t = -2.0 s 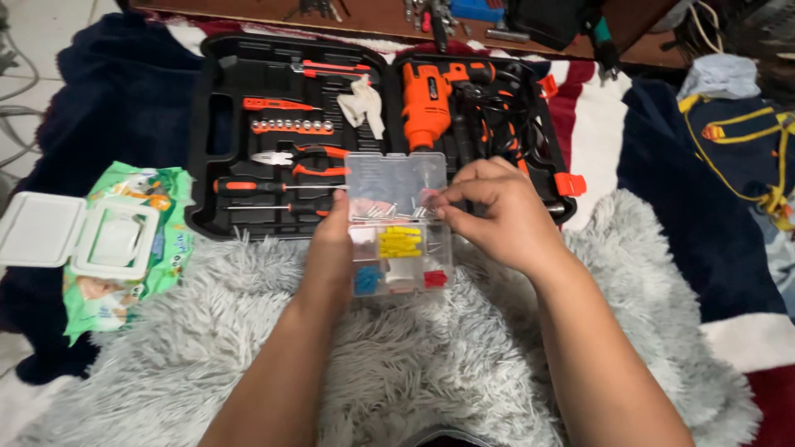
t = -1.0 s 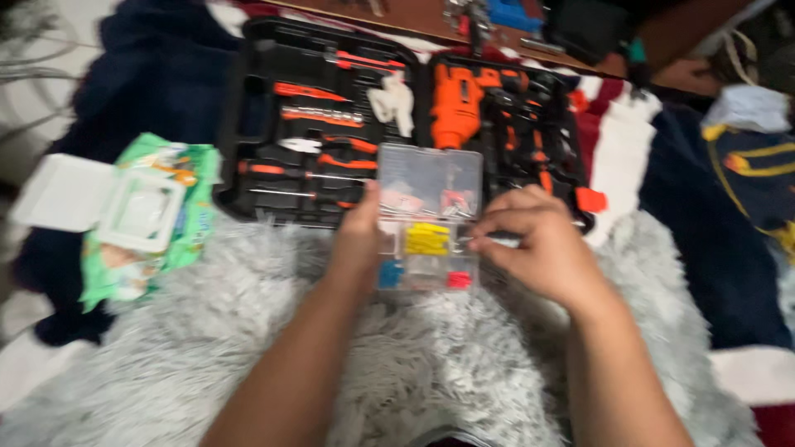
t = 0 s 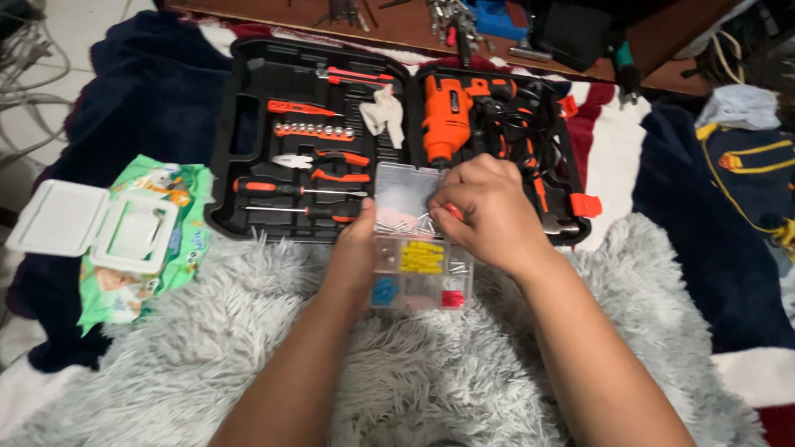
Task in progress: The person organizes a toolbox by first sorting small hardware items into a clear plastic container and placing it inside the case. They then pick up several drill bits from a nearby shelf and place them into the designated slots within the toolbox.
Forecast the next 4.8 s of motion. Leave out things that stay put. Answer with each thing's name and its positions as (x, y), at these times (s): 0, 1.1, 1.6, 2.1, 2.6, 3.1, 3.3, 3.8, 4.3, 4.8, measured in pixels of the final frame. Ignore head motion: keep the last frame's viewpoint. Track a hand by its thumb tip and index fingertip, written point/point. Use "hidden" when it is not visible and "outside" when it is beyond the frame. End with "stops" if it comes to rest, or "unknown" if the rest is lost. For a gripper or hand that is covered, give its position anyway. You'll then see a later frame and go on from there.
small silver screw: hidden hidden (461, 216) (489, 220) hidden hidden hidden hidden hidden hidden
left hand: (367, 203)/(406, 218) (373, 205)/(409, 222) (369, 202)/(402, 214) (368, 202)/(403, 215) (366, 195)/(407, 216) (374, 200)/(410, 221) (381, 207)/(416, 225) (383, 210)/(423, 234) (379, 207)/(421, 229) (381, 205)/(413, 221)
right hand: (438, 218)/(439, 211) (442, 238)/(430, 220) (471, 224)/(476, 217) (498, 222)/(499, 221) (437, 250)/(436, 242) (482, 221)/(485, 207) (462, 244)/(455, 228) (449, 230)/(449, 222) (465, 225)/(464, 209) (427, 270)/(414, 256)

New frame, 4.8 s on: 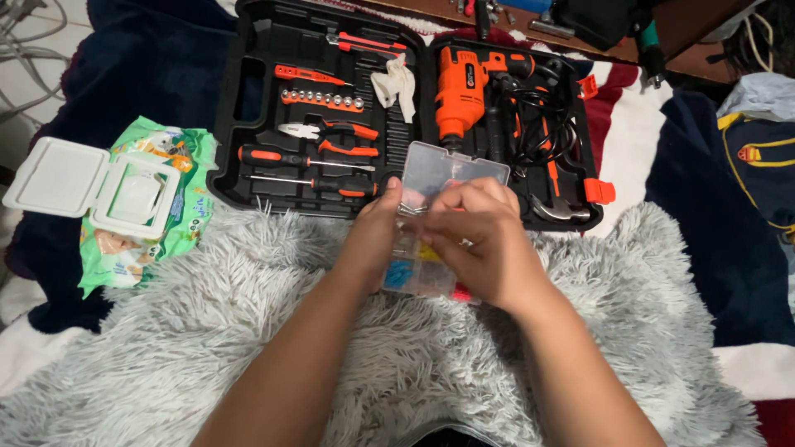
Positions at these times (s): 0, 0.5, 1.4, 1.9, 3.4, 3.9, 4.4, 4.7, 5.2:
clear plastic compartment box: (441, 223) (439, 227) (429, 212) (440, 218) (442, 225) (443, 233) stops
left hand: (392, 179)/(423, 198) (390, 183)/(431, 212) (374, 175)/(415, 195) (386, 179)/(417, 201) (391, 184)/(427, 209) (401, 189)/(435, 217) stops
right hand: (437, 246)/(425, 231) (469, 223)/(461, 207) (452, 246)/(443, 232) (466, 215)/(458, 202) (470, 237)/(453, 221) (471, 237)/(469, 227) (500, 247)/(476, 223) (494, 253)/(480, 238) (488, 215)/(487, 208)

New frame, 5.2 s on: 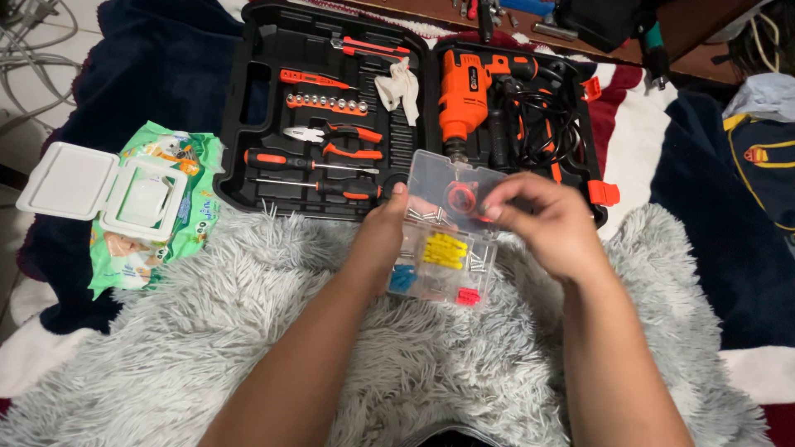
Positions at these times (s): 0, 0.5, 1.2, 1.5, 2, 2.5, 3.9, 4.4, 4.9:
clear plastic compartment box: (448, 228) (447, 223) (449, 219) (448, 221) (446, 219) (448, 232) (448, 229) (449, 235) (439, 215)
left hand: (401, 183)/(438, 211) (395, 183)/(435, 207) (399, 177)/(431, 195) (394, 180)/(433, 206) (391, 177)/(432, 206) (401, 184)/(440, 214) (400, 186)/(433, 213) (402, 188)/(435, 215) (389, 171)/(429, 200)
right hand: (491, 212)/(490, 204) (522, 196)/(520, 190) (457, 220)/(450, 207) (517, 186)/(529, 177) (509, 201)/(512, 187) (495, 243)/(485, 230) (501, 220)/(499, 203) (503, 255)/(495, 245) (477, 253)/(473, 244)

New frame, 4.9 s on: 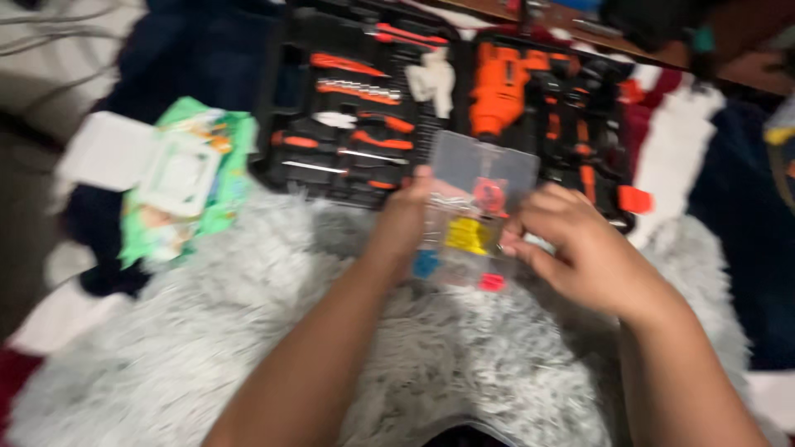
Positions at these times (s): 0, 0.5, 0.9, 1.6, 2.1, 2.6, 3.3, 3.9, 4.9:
left hand: (428, 166)/(465, 198) (421, 173)/(458, 203) (425, 171)/(462, 199) (425, 166)/(450, 187) (420, 170)/(441, 189) (425, 174)/(451, 197) (434, 178)/(461, 208) (429, 176)/(462, 200) (430, 176)/(462, 207)
right hand: (515, 253)/(512, 244) (482, 218)/(470, 202) (495, 205)/(497, 195) (511, 233)/(509, 232) (536, 231)/(536, 218) (475, 219)/(469, 200) (481, 223)/(481, 214) (489, 203)/(489, 204) (485, 229)/(492, 217)

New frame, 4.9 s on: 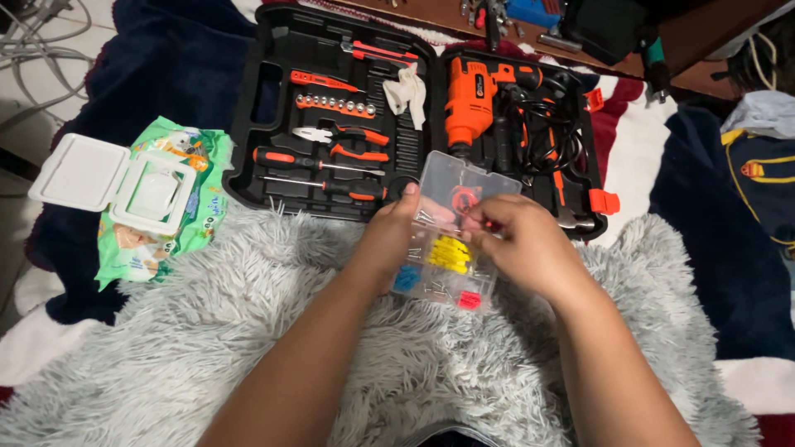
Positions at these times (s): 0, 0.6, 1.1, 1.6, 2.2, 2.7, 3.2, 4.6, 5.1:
left hand: (412, 184)/(445, 213) (407, 179)/(447, 202) (407, 178)/(439, 195) (407, 186)/(443, 213) (406, 184)/(444, 208) (410, 185)/(446, 213) (411, 187)/(447, 218) (409, 187)/(441, 215) (400, 177)/(439, 208)
right hand: (467, 234)/(473, 222) (521, 187)/(514, 172) (483, 270)/(470, 244) (478, 238)/(472, 223) (470, 228)/(474, 221) (497, 230)/(488, 213) (488, 238)/(488, 226) (468, 231)/(470, 226) (534, 215)/(523, 227)

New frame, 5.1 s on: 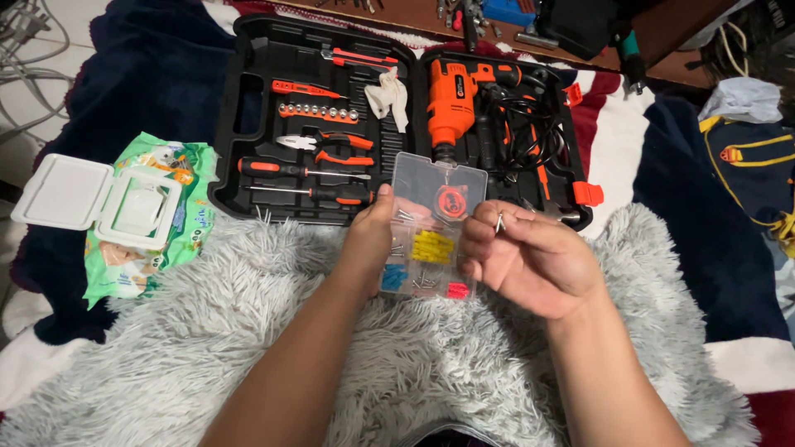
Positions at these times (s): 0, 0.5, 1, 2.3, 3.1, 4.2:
clear plastic compartment box: (435, 227) (436, 223) (440, 241) (439, 227) (432, 229) (424, 208)
left hand: (384, 185)/(424, 212) (387, 184)/(421, 203) (394, 198)/(423, 222) (386, 188)/(419, 204) (381, 191)/(410, 215) (367, 177)/(413, 195)
right hand: (512, 216)/(503, 227) (456, 268)/(443, 260) (425, 237)/(414, 225) (464, 226)/(454, 208) (410, 226)/(414, 216) (457, 230)/(448, 216)

